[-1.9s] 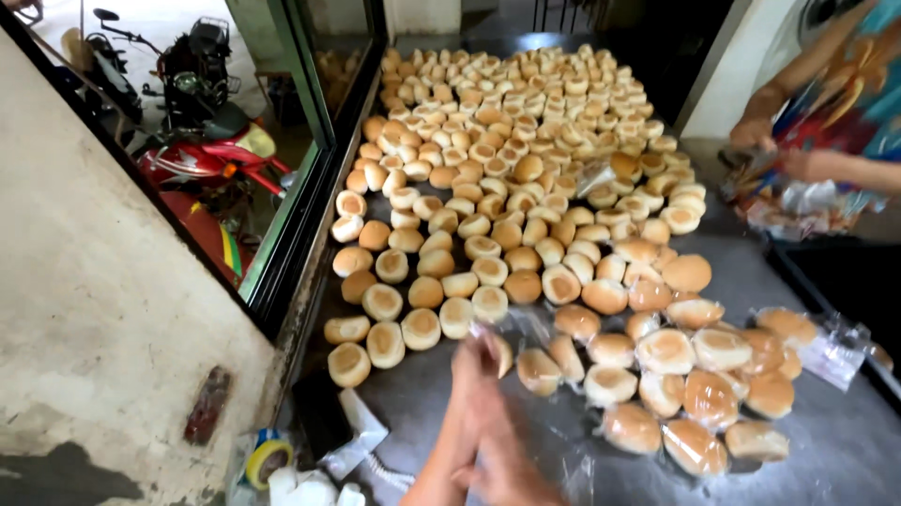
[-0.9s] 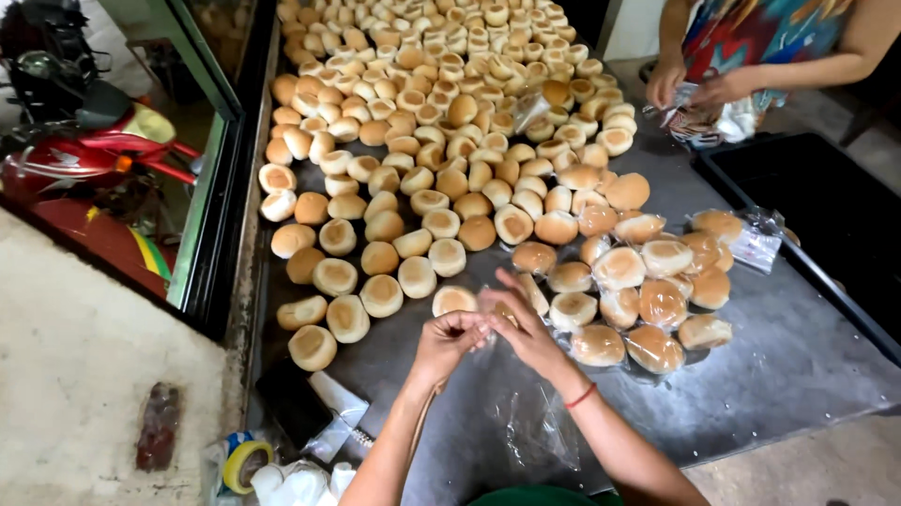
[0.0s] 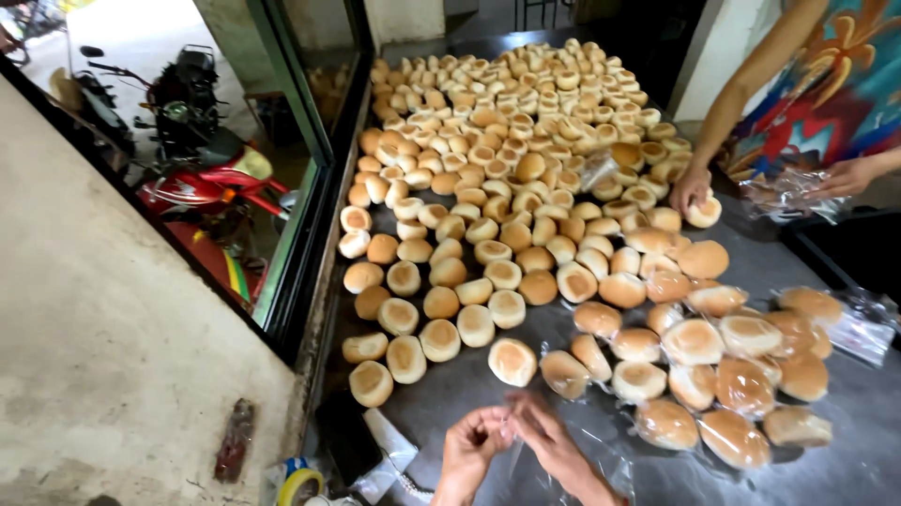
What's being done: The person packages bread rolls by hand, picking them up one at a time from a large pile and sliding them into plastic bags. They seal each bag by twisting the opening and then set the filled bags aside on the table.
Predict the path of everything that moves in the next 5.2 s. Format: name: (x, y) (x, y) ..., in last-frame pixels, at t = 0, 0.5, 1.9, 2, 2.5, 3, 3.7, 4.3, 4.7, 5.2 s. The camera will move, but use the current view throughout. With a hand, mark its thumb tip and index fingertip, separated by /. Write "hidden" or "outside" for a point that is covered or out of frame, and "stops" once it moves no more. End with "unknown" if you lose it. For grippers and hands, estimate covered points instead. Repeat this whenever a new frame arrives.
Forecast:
bread roll: (512, 361) (512, 361) hidden hidden (503, 398) (518, 452) (575, 495) (590, 390) (598, 468) (577, 453)
clear plastic bag: (512, 436) (504, 420) hidden hidden hidden (517, 456) (570, 481) (586, 395) (596, 463) (576, 448)
right hand: (513, 424)/(511, 418) (511, 432)/(518, 418) (500, 377)/(496, 337) (509, 364)/(509, 330) (513, 419)/(519, 393) (518, 453)/(521, 439) (577, 456)/(579, 459) (596, 443)/(593, 436) (585, 426)/(579, 422) (581, 430)/(583, 424)

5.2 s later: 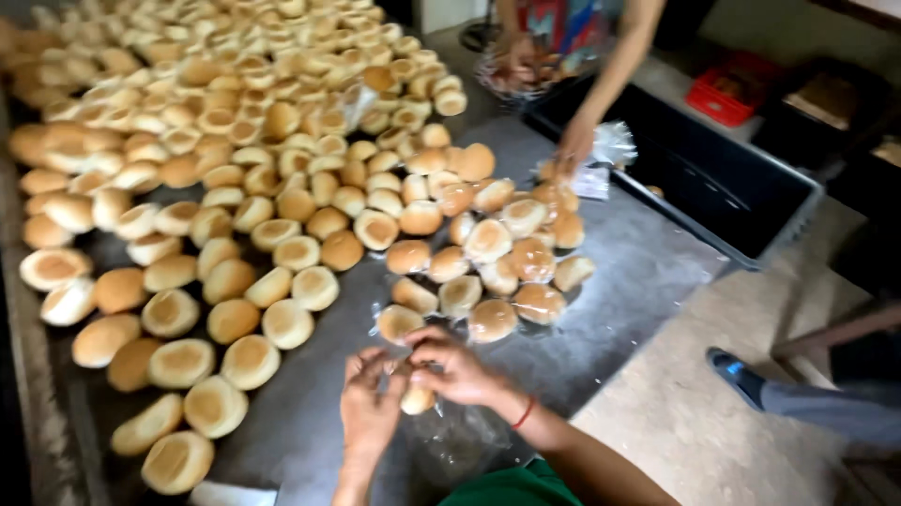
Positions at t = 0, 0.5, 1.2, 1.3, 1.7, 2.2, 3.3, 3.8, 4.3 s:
clear plastic bag: (415, 392) (417, 415) hidden hidden hidden hidden hidden hidden hidden
clear plastic bag: hidden hidden (419, 407) (420, 406) (426, 363) (418, 364) (417, 356) (410, 352) (386, 363)
left hand: (401, 375)/(401, 368) (398, 373)/(402, 374) (399, 392)/(394, 379) (392, 390)/(387, 380) (377, 381)/(357, 369) (390, 362)/(395, 359) (398, 364)/(399, 360) (391, 367)/(395, 363) (397, 379)/(386, 355)
right hand: (414, 373)/(414, 366) (434, 388)/(429, 386) (414, 375)/(409, 366) (419, 361)/(414, 364) (444, 323)/(442, 333) (428, 334)/(442, 349) (431, 328)/(434, 335) (421, 328)/(428, 316) (426, 356)/(427, 355)

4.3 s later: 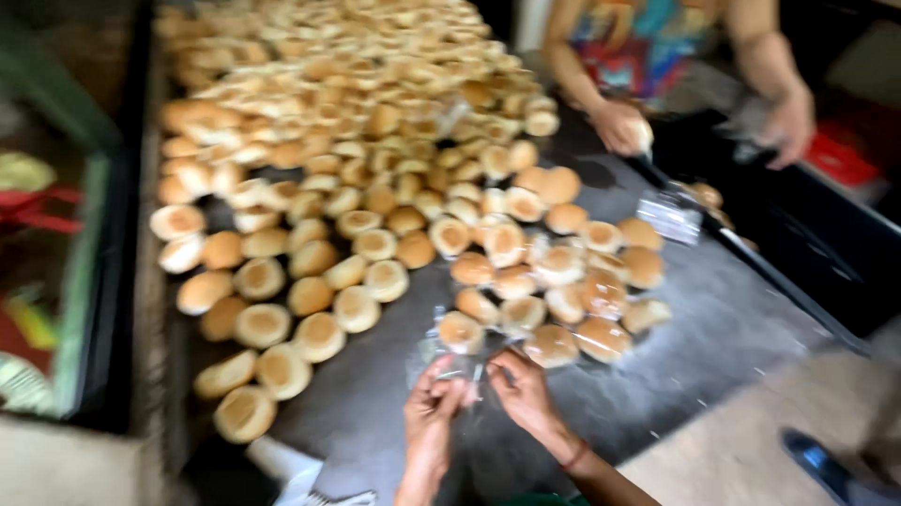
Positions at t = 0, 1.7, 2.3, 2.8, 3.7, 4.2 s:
bread roll: (355, 309) (384, 308) (451, 347) (471, 402) (504, 453) (455, 365)
clear plastic bag: (450, 368) (405, 429) (457, 394) (469, 404) (501, 453) (456, 368)
left hand: (460, 386)/(452, 360) (398, 420)/(391, 415) (434, 384)/(421, 342) (461, 428)/(461, 375) (444, 408)/(443, 401) (441, 398)/(454, 398)
right hand: (490, 370)/(491, 369) (393, 299)/(390, 289) (455, 372)/(468, 314) (482, 427)/(467, 391) (507, 392)/(503, 393) (470, 414)/(469, 411)

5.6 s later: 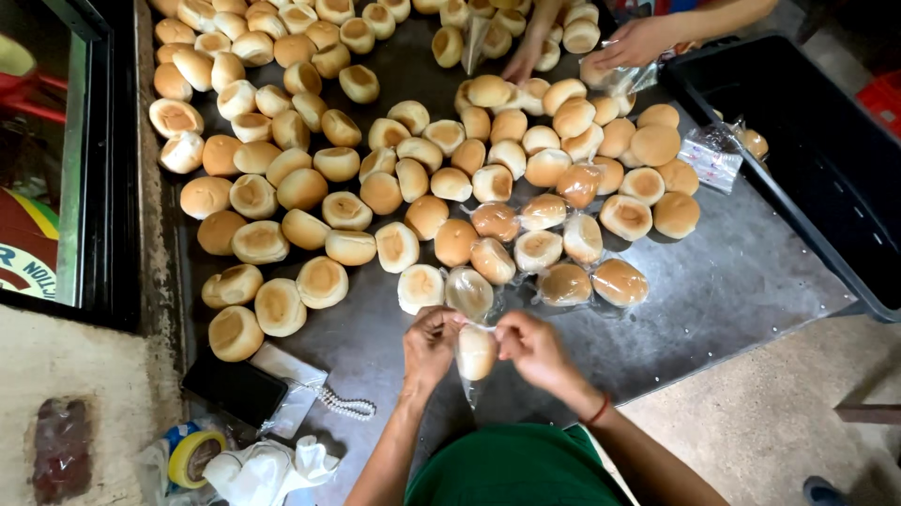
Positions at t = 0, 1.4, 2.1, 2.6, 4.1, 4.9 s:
bread roll: (476, 351) (573, 140) stops
clear plastic bag: (474, 358) (573, 140) stops
clear plastic bag: hidden (482, 318) (468, 318) (465, 335) (463, 340) (467, 330)
left hand: (458, 319)/(460, 317) (459, 317)/(456, 317) (442, 330)/(445, 328) (467, 344)/(465, 341) (458, 332)/(465, 330) (444, 314)/(450, 317)
right hand: (505, 328)/(501, 330) (503, 313)/(499, 320) (491, 300)/(489, 312) (468, 348)/(469, 324) (470, 306)/(479, 308) (471, 292)/(484, 301)

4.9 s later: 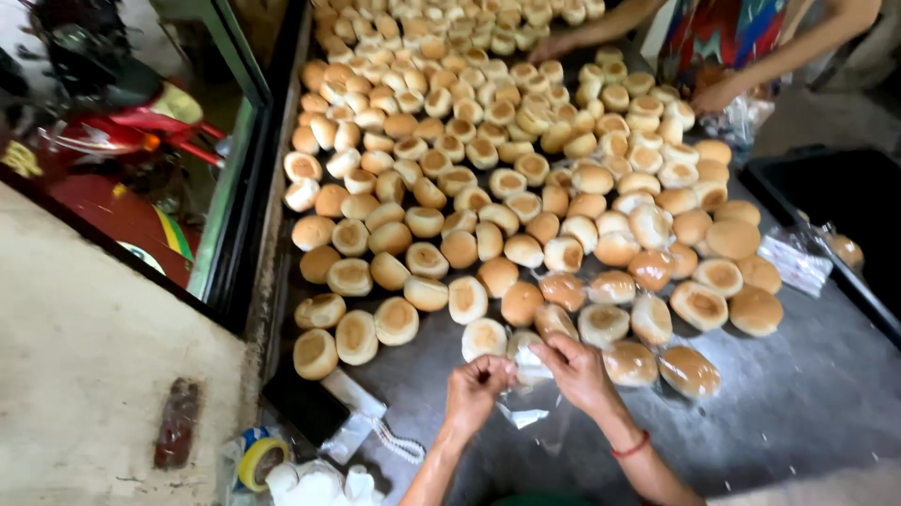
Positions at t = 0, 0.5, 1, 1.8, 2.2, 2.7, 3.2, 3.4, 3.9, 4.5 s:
clear plastic bag: (528, 385) (539, 386) (531, 350) (558, 361) (533, 375) (532, 382) (536, 381) (531, 381) (533, 389) (513, 389)
left hand: (508, 365)/(513, 370) (522, 363)/(527, 366) (439, 328)/(508, 319) (516, 366)/(518, 367) (523, 369)/(525, 365) (518, 377)/(521, 375) (520, 378)/(522, 362) (512, 377)/(518, 366) (513, 389)/(518, 386) (508, 386)/(509, 370)
right hand: (536, 348)/(548, 359) (544, 338)/(555, 347) (557, 331)/(551, 335) (595, 329)/(623, 308) (541, 354)/(542, 362) (535, 352)/(548, 356) (532, 356)/(549, 363) (539, 357)/(561, 364) (535, 372)/(561, 379) (518, 387)/(529, 375)

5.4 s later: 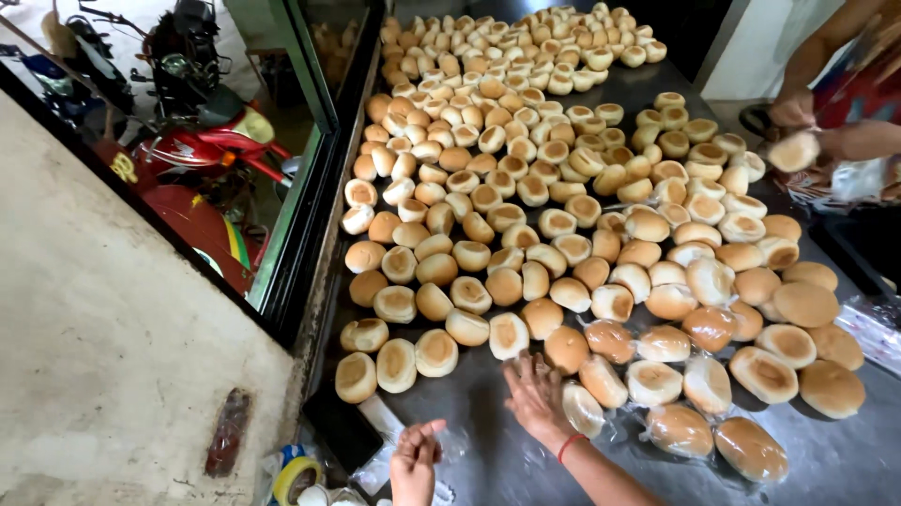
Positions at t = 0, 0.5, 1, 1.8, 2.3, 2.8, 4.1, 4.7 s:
bread roll: (524, 371) (539, 408) (553, 424) (552, 457) (611, 455) (578, 450) (576, 442) (605, 481)
clear plastic bag: (450, 450) (499, 443) (547, 424) (551, 459) (606, 473) (574, 449) (576, 447) (602, 477)
left hand: (431, 435)/(439, 425) (519, 436)/(507, 395) (523, 434)/(530, 388) (519, 445)/(545, 418) (558, 411)/(553, 392) (560, 432)/(556, 392) (577, 444)/(564, 397) (554, 432)/(543, 409)
right hand: (510, 403)/(507, 362) (542, 407)/(541, 375) (548, 438)/(557, 393) (571, 449)/(569, 442) (634, 418)/(634, 416) (580, 436)/(576, 435) (589, 448)/(598, 452) (651, 463)/(647, 467)

